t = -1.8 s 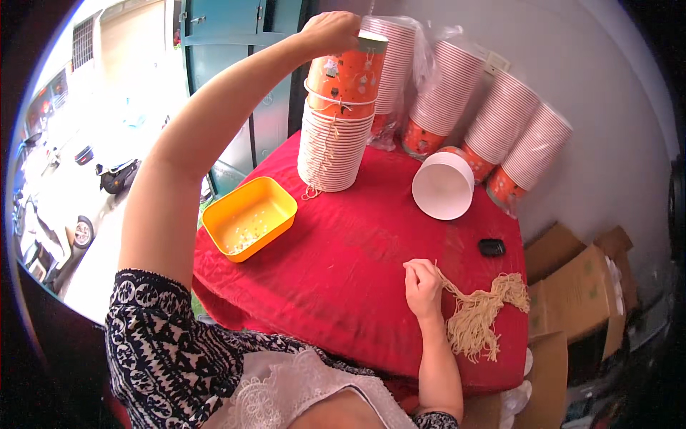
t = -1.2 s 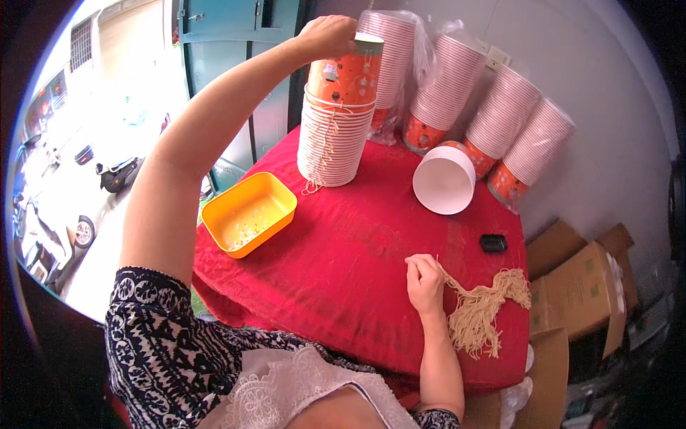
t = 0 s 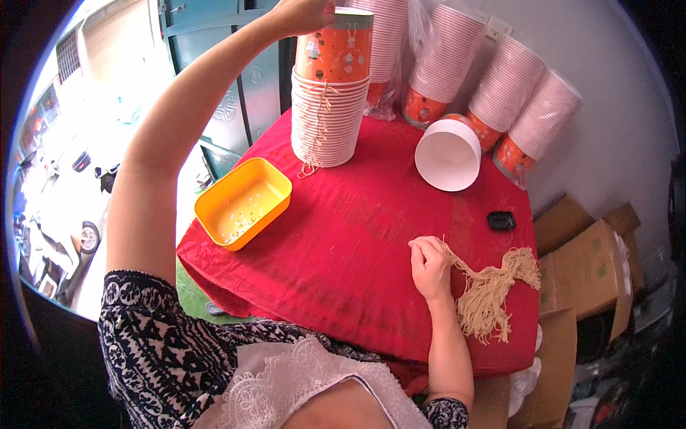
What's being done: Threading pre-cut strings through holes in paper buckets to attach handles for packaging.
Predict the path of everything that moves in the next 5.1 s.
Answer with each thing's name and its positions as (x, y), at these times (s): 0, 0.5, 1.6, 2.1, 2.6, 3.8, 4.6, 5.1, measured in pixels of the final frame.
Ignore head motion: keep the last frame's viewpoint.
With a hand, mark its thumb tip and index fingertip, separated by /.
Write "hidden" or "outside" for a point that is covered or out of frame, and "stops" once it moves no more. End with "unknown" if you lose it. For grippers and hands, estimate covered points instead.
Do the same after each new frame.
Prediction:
left hand: (328, 17)/(322, 15) (324, 19)/(317, 16) (354, 179)/(379, 200) (346, 187)/(379, 206) (347, 190)/(381, 209) (354, 198)/(388, 218) stops
right hand: (415, 246)/(413, 245) (415, 246)/(412, 244) (398, 248)/(396, 239) (393, 259)/(387, 247) (390, 262)/(383, 251) (387, 261)/(382, 247) (392, 256)/(393, 238) (393, 257)/(394, 237)

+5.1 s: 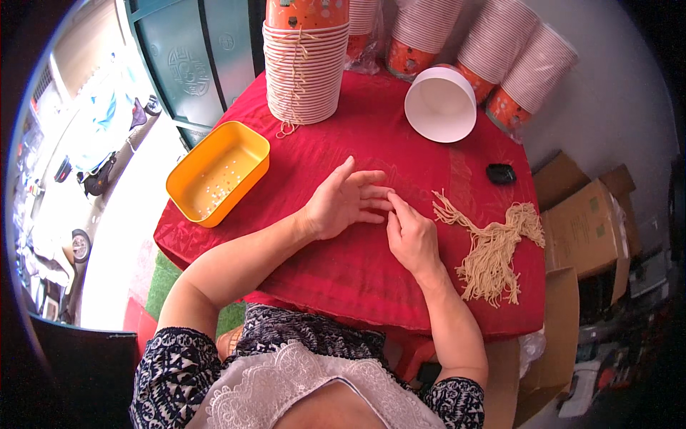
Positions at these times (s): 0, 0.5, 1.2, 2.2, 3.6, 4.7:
orange paper bucket: (441, 105) (441, 105) (441, 105) (441, 106) (389, 178) (391, 157)
left hand: (348, 155)/(388, 177) (371, 187)/(376, 176) (357, 181)/(361, 172) (363, 187)/(366, 185) (358, 217)/(361, 117) (362, 175)/(361, 150)
right hand: (393, 214)/(393, 193) (403, 207)/(399, 193) (444, 181)/(449, 177) (468, 93)/(466, 91) (440, 132)/(438, 130) (413, 186)/(411, 175)

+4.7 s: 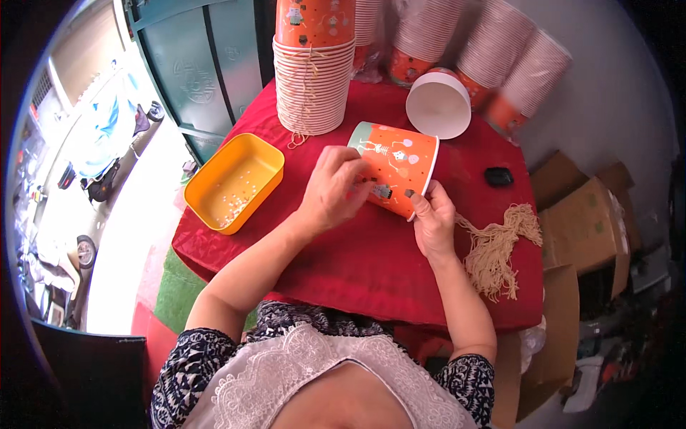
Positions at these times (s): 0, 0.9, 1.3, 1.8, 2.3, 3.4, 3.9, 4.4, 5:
orange paper bucket: (394, 167) (388, 160) (392, 161) (393, 162) (395, 162) (337, 173) stops
left hand: (368, 185)/(368, 163) (382, 207)/(382, 197) (382, 208)/(379, 195) (380, 206)/(380, 197) (376, 205)/(376, 196) (210, 170)/(211, 156) (209, 190)/(212, 178) (232, 205)/(238, 198) (271, 231)/(280, 227)
right hand: (415, 194)/(413, 184) (394, 209)/(395, 193) (386, 213)/(389, 203) (383, 216)/(390, 209) (386, 214)/(393, 207) (470, 217)/(475, 217) (481, 239)/(479, 238) (478, 234)/(477, 234) (471, 234)/(473, 235)

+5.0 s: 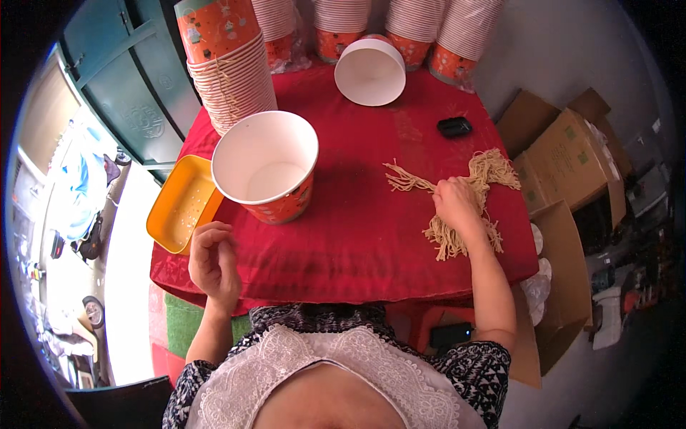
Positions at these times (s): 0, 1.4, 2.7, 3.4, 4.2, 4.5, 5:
beige string: hidden (346, 237) (372, 237) (371, 235) (366, 232) (364, 231) (373, 230)
left hand: (219, 241)/(224, 235) (308, 258)/(308, 255) (298, 241)/(294, 257) (260, 227)/(259, 229) (237, 189)/(236, 182) (265, 177)/(282, 160) (286, 191)/(285, 191)
right hand: (437, 194)/(440, 195) (354, 234)/(361, 224) (312, 238)/(314, 245) (304, 232)/(312, 236) (304, 200)/(310, 207) (299, 196)/(306, 203) (303, 196)/(310, 192)

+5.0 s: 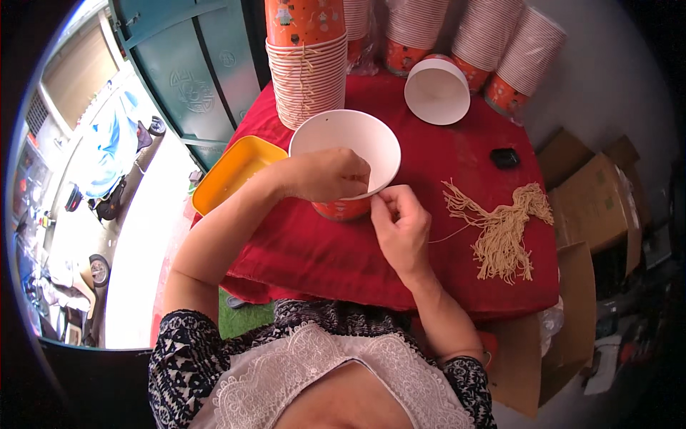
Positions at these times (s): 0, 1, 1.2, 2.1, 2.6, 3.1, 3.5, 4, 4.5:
orange paper bucket: (345, 163) (360, 145) (362, 147) (353, 152) stops
beige string: (436, 241) (384, 184) (385, 187) (384, 195) (387, 196) (383, 197) (383, 194) (372, 221) (375, 253)
left hand: (360, 191)/(356, 190) (375, 193)/(370, 193) (380, 191)/(375, 193) (379, 202)/(380, 195) (382, 201)/(383, 195) (379, 196)/(376, 195) (384, 198)/(376, 199) (376, 201)/(374, 195) (375, 203)/(377, 197)
right hand: (376, 198)/(383, 196) (394, 192)/(391, 189) (397, 196)/(389, 185) (388, 192)/(386, 196) (393, 198)/(390, 184) (386, 199)/(388, 199) (393, 193)/(391, 187) (375, 248)/(381, 244) (391, 190)/(397, 199)

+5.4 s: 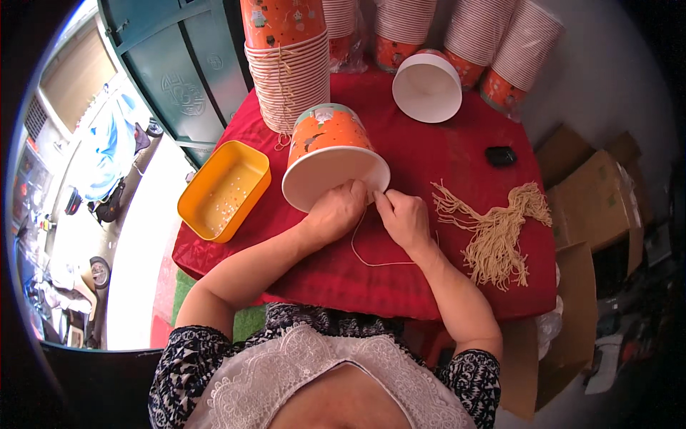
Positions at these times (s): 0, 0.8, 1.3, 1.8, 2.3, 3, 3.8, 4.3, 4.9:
beige string: (360, 258) (362, 258) (368, 258) (375, 257) (378, 256) (399, 248) (395, 239) (371, 200) (366, 194)
right hand: (378, 194)/(385, 204) (379, 198)/(375, 195) (379, 210)/(382, 206) (384, 210)/(384, 206) (384, 194)/(385, 198) (384, 210)/(391, 204) (393, 205)/(398, 204) (369, 203)/(375, 192) (370, 195)/(373, 193)

